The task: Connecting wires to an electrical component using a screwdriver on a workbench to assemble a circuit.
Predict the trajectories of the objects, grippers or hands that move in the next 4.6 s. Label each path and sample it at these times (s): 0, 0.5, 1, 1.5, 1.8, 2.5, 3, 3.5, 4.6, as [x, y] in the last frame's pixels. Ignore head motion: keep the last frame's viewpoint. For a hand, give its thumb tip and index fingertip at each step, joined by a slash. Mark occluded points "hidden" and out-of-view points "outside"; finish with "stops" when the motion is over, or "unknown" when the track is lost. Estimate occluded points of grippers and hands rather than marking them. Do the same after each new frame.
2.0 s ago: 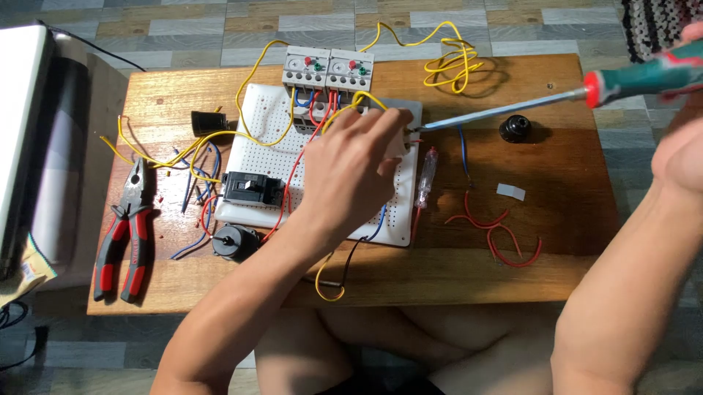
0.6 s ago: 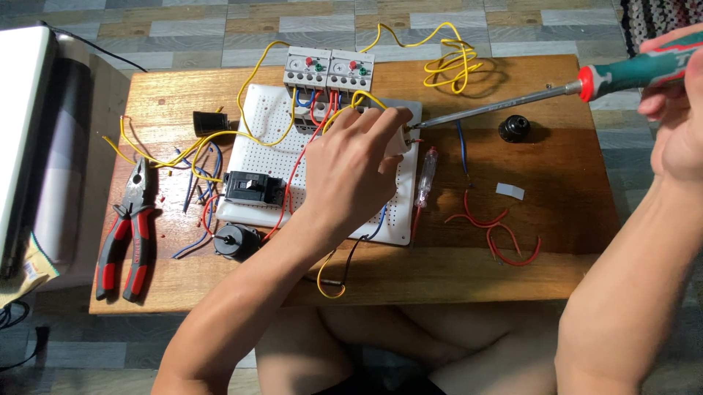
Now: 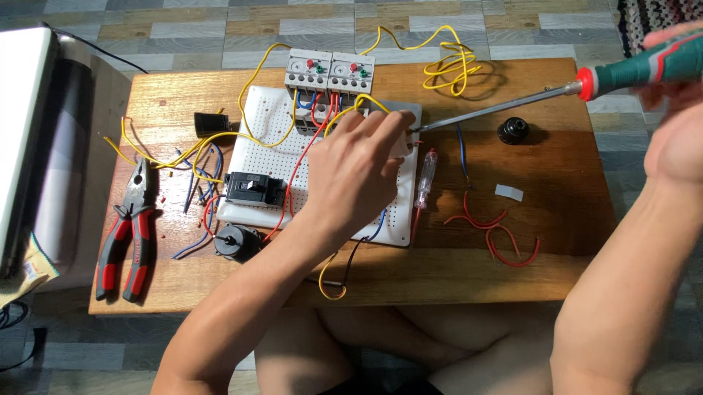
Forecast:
green and red screwdriver: [569, 88] [570, 89] [563, 90] [566, 84] [564, 87] [562, 82] [564, 83] [565, 86] [598, 87]
white lamp socket body: [399, 145] [400, 146] [394, 143] [397, 141] [397, 141] [397, 141] [398, 142] [401, 144] [414, 143]
left hand: [390, 157]/[407, 115] [389, 158]/[404, 117] [387, 156]/[397, 116] [384, 155]/[403, 113] [381, 149]/[402, 112] [386, 149]/[400, 111] [387, 144]/[403, 109] [391, 141]/[404, 113] [402, 151]/[417, 112]
right hand: outside/[653, 46] outside/[668, 79] [698, 59]/[662, 68] outside/[664, 39] outside outside outside outside outside/[700, 55]

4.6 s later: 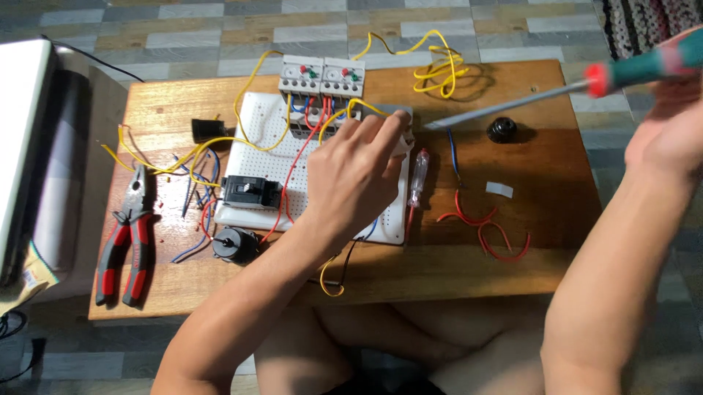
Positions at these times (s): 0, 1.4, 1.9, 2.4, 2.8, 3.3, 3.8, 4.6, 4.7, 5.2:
green and red screwdriver: [578, 86] [429, 190] stops
white lamp socket body: [402, 143] [408, 132] [438, 130] [440, 150] [444, 160] [443, 146] [431, 141] [413, 143] [417, 148] [430, 148]
short yellow wire: [358, 102] [344, 105] [414, 107] hidden hidden hidden [354, 100] [378, 118] [381, 121] [364, 97]
left hand: [391, 151]/[404, 112] [419, 166]/[390, 100] [394, 123]/[398, 104] [401, 129]/[393, 141] [404, 138]/[397, 150] [400, 145]/[410, 127] [421, 166]/[410, 105] [398, 151]/[397, 107] [407, 159]/[406, 115] [407, 181]/[408, 85]
right hand: outside/[670, 53] [419, 143]/[411, 109] [454, 121]/[423, 105] [455, 124]/[418, 136] [454, 132]/[422, 151] [453, 129]/[424, 131] [449, 141]/[436, 126] [462, 125]/[459, 115] [447, 138]/[438, 130] [430, 166]/[426, 127]

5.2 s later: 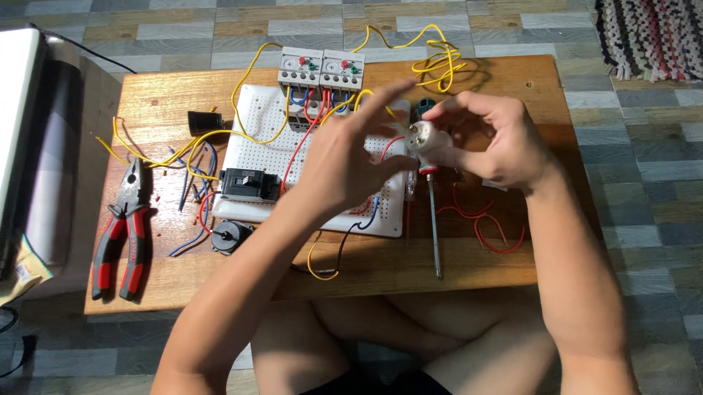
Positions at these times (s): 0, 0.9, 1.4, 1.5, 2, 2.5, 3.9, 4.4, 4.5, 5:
white lamp socket body: [431, 143] [437, 125] [436, 126] [436, 126] [430, 129] [438, 123] [466, 127] [459, 128] [461, 127] [453, 136]
white lamp socket cap: hidden hidden [343, 148] [343, 148] hidden hidden [392, 101] [404, 102] [409, 104] [411, 109]
short yellow wire: [366, 92] [377, 87] [376, 90] [377, 91] [374, 93] [374, 85] [422, 110] [370, 122] [374, 127] [388, 107]
left hand: [408, 175]/[411, 80] [383, 158]/[390, 146] [326, 120]/[335, 111] [331, 124]/[342, 124] [375, 161]/[386, 159] [378, 166]/[391, 142] [381, 103]/[394, 63] [392, 112]/[407, 78] [398, 119]/[417, 85] [385, 151]/[386, 142]
right hand: [431, 160]/[426, 122] [438, 132]/[430, 103] [443, 139]/[431, 109] [438, 140]/[430, 109] [436, 142]/[424, 114] [441, 126]/[413, 110] [483, 128]/[441, 119] [433, 133]/[426, 112] [432, 129]/[422, 91] [405, 126]/[406, 90]

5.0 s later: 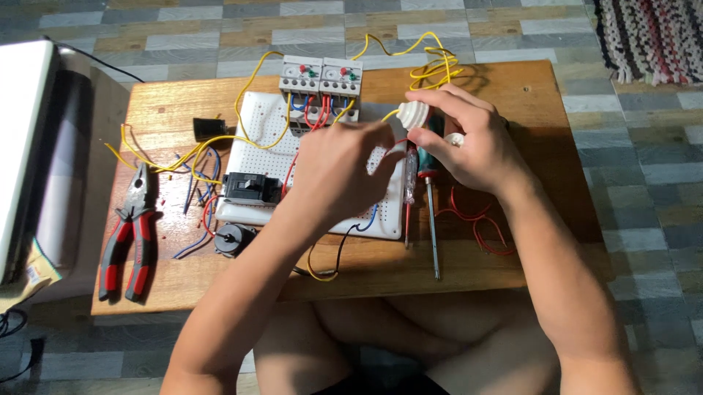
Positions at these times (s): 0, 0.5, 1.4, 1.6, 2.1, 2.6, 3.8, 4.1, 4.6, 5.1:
white lamp socket cap: [413, 115] [419, 120] [419, 133] [419, 135] [417, 135] [415, 137] [412, 139] [412, 137] [409, 138] [401, 133]
short yellow wire: [390, 114] [390, 116] [391, 129] [392, 130] [392, 133] [394, 133] [393, 139] [395, 138] [390, 135] [384, 135]
short red wire: [398, 143] [400, 143] [389, 140] [389, 141] [390, 141] hidden [382, 138] [385, 137] [381, 135] hidden
left hand: [387, 157]/[388, 148] [383, 163]/[390, 157] [374, 154]/[386, 142] [377, 151]/[388, 142] [376, 149]/[395, 140] [377, 145]/[396, 139] [384, 140]/[388, 138] [388, 139]/[389, 137] [386, 137]/[388, 135] [374, 138]/[382, 108]
right hand: [407, 132]/[408, 97] [412, 135]/[408, 104] [413, 149]/[404, 119] [412, 150]/[403, 122] [416, 150]/[404, 118] [421, 144]/[407, 129] [428, 151]/[410, 128] [430, 152]/[410, 126] [422, 160]/[408, 122] [412, 128]/[408, 117]

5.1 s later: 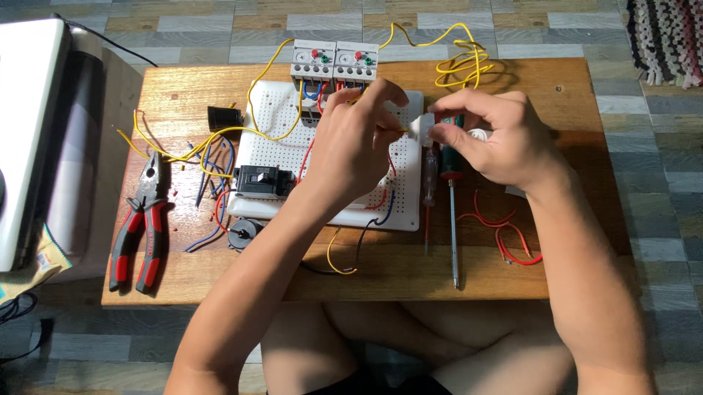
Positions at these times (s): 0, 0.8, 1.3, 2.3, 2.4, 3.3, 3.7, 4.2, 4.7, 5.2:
white lamp socket body: [478, 136] [469, 142] hidden hidden hidden hidden [480, 142] [487, 149] [488, 124] hidden
white lamp socket cap: [422, 129] [395, 130] [392, 129] [389, 135] [388, 137] [407, 133] [409, 134] [409, 136] [397, 149] [397, 149]
short yellow wire: [404, 131] [416, 136] [412, 135] [405, 133] [403, 134] [427, 131] [433, 132] [431, 140] [429, 128] [427, 124]
short red wire: hidden hidden hidden [400, 137] [399, 138] [390, 145] [391, 144] [405, 144] [419, 145] [416, 139]
left hand: [393, 134]/[404, 103] [412, 151]/[413, 115] [407, 136]/[407, 114] [396, 153]/[397, 120] [397, 155]/[396, 120] [377, 150]/[377, 150] [378, 151]/[388, 142] [409, 163]/[398, 137] [411, 161]/[406, 134] [407, 161]/[397, 142]
right hand: [434, 125]/[430, 112] [421, 148]/[415, 134] [412, 118]/[427, 131] [426, 123]/[424, 126] [431, 120]/[424, 122] [423, 125]/[423, 125] [448, 143]/[455, 143] [443, 142]/[441, 159] [443, 125]/[442, 135] [450, 119]/[439, 116]

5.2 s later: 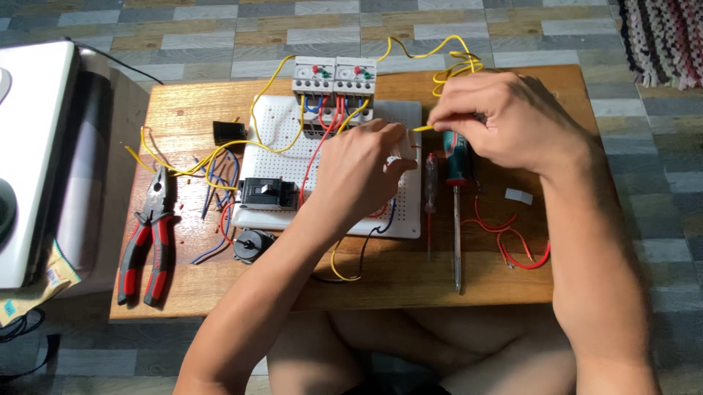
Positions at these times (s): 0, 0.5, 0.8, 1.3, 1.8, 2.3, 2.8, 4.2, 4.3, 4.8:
white lamp socket cap: [395, 154] [399, 143] [398, 134] [402, 135] [402, 136] [403, 155] [399, 158] [396, 152] hidden hidden
short yellow wire: [423, 128] [413, 125] [442, 120] [402, 123] [412, 124] [419, 140] [418, 145] hidden hidden hidden
short red wire: [413, 143] [409, 138] [408, 150] [405, 171] [398, 173] [421, 153] [415, 158] [408, 157] hidden hidden
left hand: [405, 165]/[395, 147] [403, 157]/[405, 124] [407, 151]/[400, 136] [408, 157]/[408, 144] [408, 153]/[394, 157] [408, 169]/[397, 167] [406, 176]/[400, 162] [406, 177]/[403, 140] [406, 160]/[401, 142] [376, 183]/[382, 164]
right hand: [445, 123]/[434, 121] [435, 120]/[423, 116] [444, 116]/[429, 125] [416, 121]/[421, 128] [430, 126]/[421, 128] [440, 147]/[442, 147] [439, 158]/[442, 156] [416, 199]/[430, 161] [409, 185]/[417, 159] [408, 178]/[414, 157]

